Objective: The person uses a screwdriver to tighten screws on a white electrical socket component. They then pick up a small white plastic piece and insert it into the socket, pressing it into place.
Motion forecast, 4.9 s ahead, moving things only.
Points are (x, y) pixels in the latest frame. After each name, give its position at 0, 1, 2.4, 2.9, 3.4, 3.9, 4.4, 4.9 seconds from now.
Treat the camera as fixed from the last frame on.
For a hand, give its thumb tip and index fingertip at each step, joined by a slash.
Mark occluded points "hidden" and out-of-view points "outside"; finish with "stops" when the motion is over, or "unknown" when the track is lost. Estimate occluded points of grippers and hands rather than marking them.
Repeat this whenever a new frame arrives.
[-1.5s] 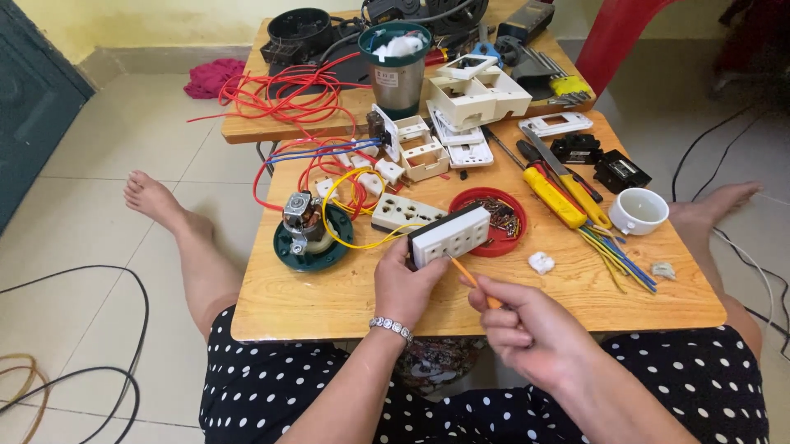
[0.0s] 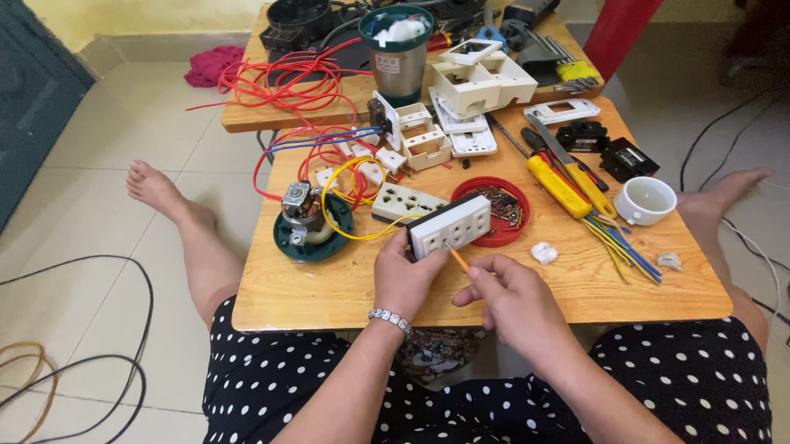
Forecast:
white socket block with black back and yellow wires: (449, 227) (439, 220) (445, 229) (449, 231) (429, 216) (436, 221) stops
left hand: (441, 254)/(431, 240) (443, 239)/(422, 228) (443, 244)/(431, 241) (445, 248)/(432, 243) (434, 239)/(415, 221) (440, 246)/(423, 234) stops
right hand: (477, 273)/(466, 276) (473, 287)/(467, 253) (470, 278)/(469, 259) (474, 280)/(471, 272) (464, 289)/(460, 276) stops

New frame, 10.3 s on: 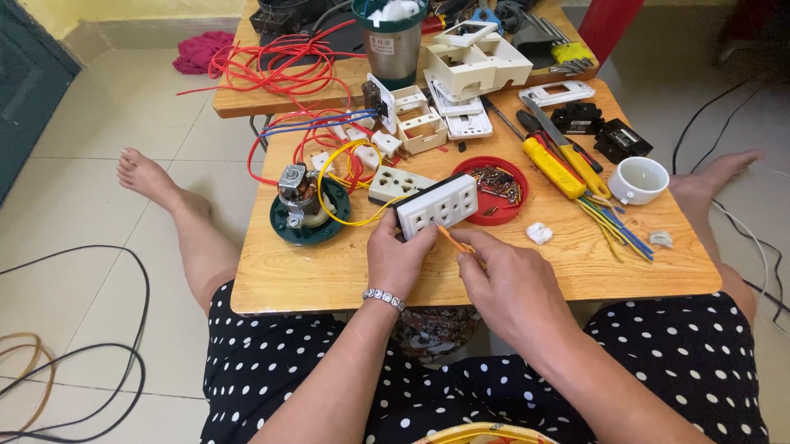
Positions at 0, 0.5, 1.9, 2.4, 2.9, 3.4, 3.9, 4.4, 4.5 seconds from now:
white socket block with black back and yellow wires: (436, 205) (440, 206) (447, 209) stops
small orange screwdriver: (459, 244) (455, 243) (476, 265) (463, 245) (481, 261) (474, 263) (466, 247) (462, 244) (467, 251)
right hand: (469, 262)/(456, 240) (468, 261)/(453, 242) (475, 246)/(464, 251) (474, 261)/(465, 246) (486, 251)/(466, 254) (477, 258)/(460, 255) (473, 264)/(467, 246) stops

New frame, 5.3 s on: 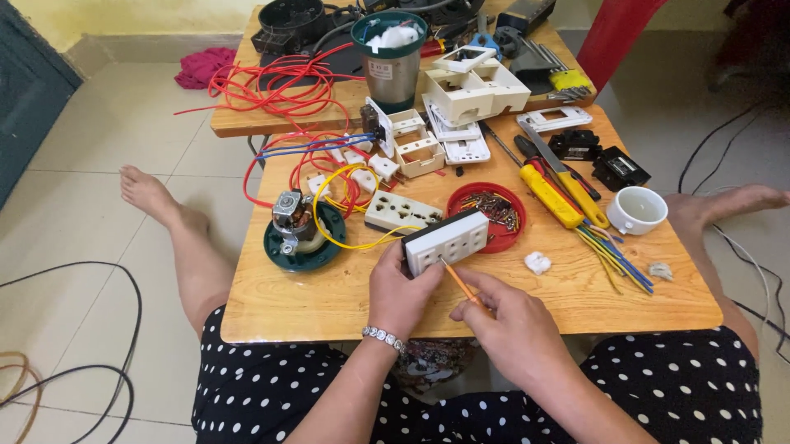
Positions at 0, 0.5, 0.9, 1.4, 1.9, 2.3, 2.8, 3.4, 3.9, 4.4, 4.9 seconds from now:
small orange screwdriver: (467, 290) (468, 292) (474, 299) (457, 282) (456, 277) (453, 277) (477, 310) (460, 281) (458, 277) stops
right hand: (465, 314)/(460, 280) (468, 304)/(461, 279) (473, 282)/(459, 289) (458, 297)/(452, 282) (464, 296)/(454, 278) (467, 288)/(452, 276) (475, 288)/(454, 277) (464, 305)/(459, 280) (469, 301)/(464, 280) stops

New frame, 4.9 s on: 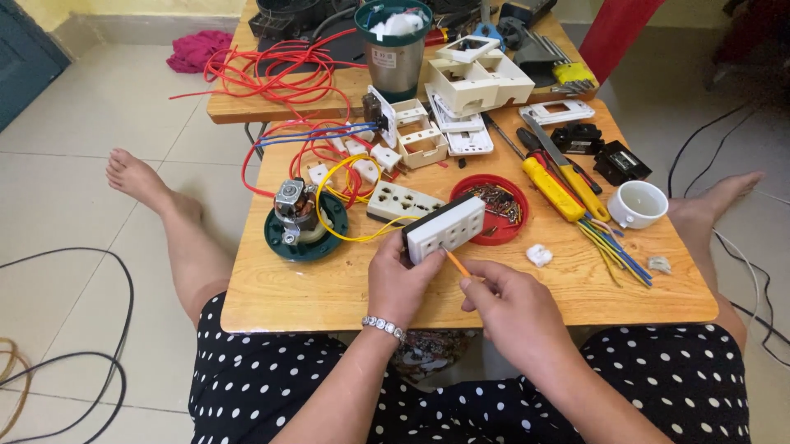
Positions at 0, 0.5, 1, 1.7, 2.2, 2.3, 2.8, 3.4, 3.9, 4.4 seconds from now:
white socket block with black back and yellow wires: (443, 228) (449, 230) (451, 229) (431, 221) (432, 223) (446, 227) (508, 246) (508, 241) (508, 237) (476, 240)
small orange screwdriver: (459, 266) (462, 267) (479, 289) (565, 241) (567, 261) stops
left hand: (438, 256)/(426, 238) (442, 257)/(429, 244) (443, 257)/(430, 246) (416, 231)/(415, 233) (415, 232)/(414, 232) (442, 254)/(421, 228) (457, 288)/(464, 249) (467, 279)/(457, 274) (497, 289)/(506, 244) (462, 271)/(459, 224)
right hand: (469, 288)/(465, 275) (472, 283)/(459, 277) (480, 275)/(457, 273) (555, 266)/(558, 224) (544, 251)/(534, 232) (528, 243)/(526, 228) (516, 258)/(500, 243) (515, 256)/(509, 240) (518, 247)/(513, 253) (499, 291)/(489, 244)

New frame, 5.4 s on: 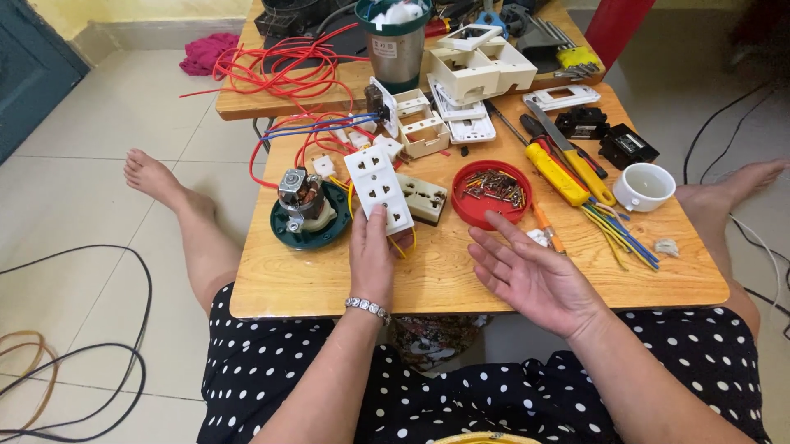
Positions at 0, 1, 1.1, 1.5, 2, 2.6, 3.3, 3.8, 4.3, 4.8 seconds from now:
white socket block with black back and yellow wires: (378, 191) (380, 130) (391, 138) (462, 227) (468, 240) (454, 260) (453, 261) (459, 254) (483, 256) (499, 223)
small white wad-like piece: (537, 237) (537, 237) (537, 237) (535, 238) (491, 207) (449, 247) (450, 247) (440, 257) (523, 232) (546, 207)
left hand: (378, 202)/(374, 196) (383, 138)/(365, 141) (393, 144)/(390, 152) (463, 238)/(448, 226) (466, 277)/(456, 232) (459, 286)/(454, 248) (457, 284)/(453, 247) (457, 282)/(454, 247) (498, 286)/(474, 224) (503, 245)/(487, 212)
right hand: (516, 247)/(487, 213) (525, 239)/(491, 211) (521, 239)/(489, 214) (544, 254)/(539, 237) (500, 217)/(495, 205) (458, 256)/(458, 251) (460, 256)/(462, 255) (450, 264)/(448, 261) (530, 241)/(533, 236) (553, 212)/(555, 205)

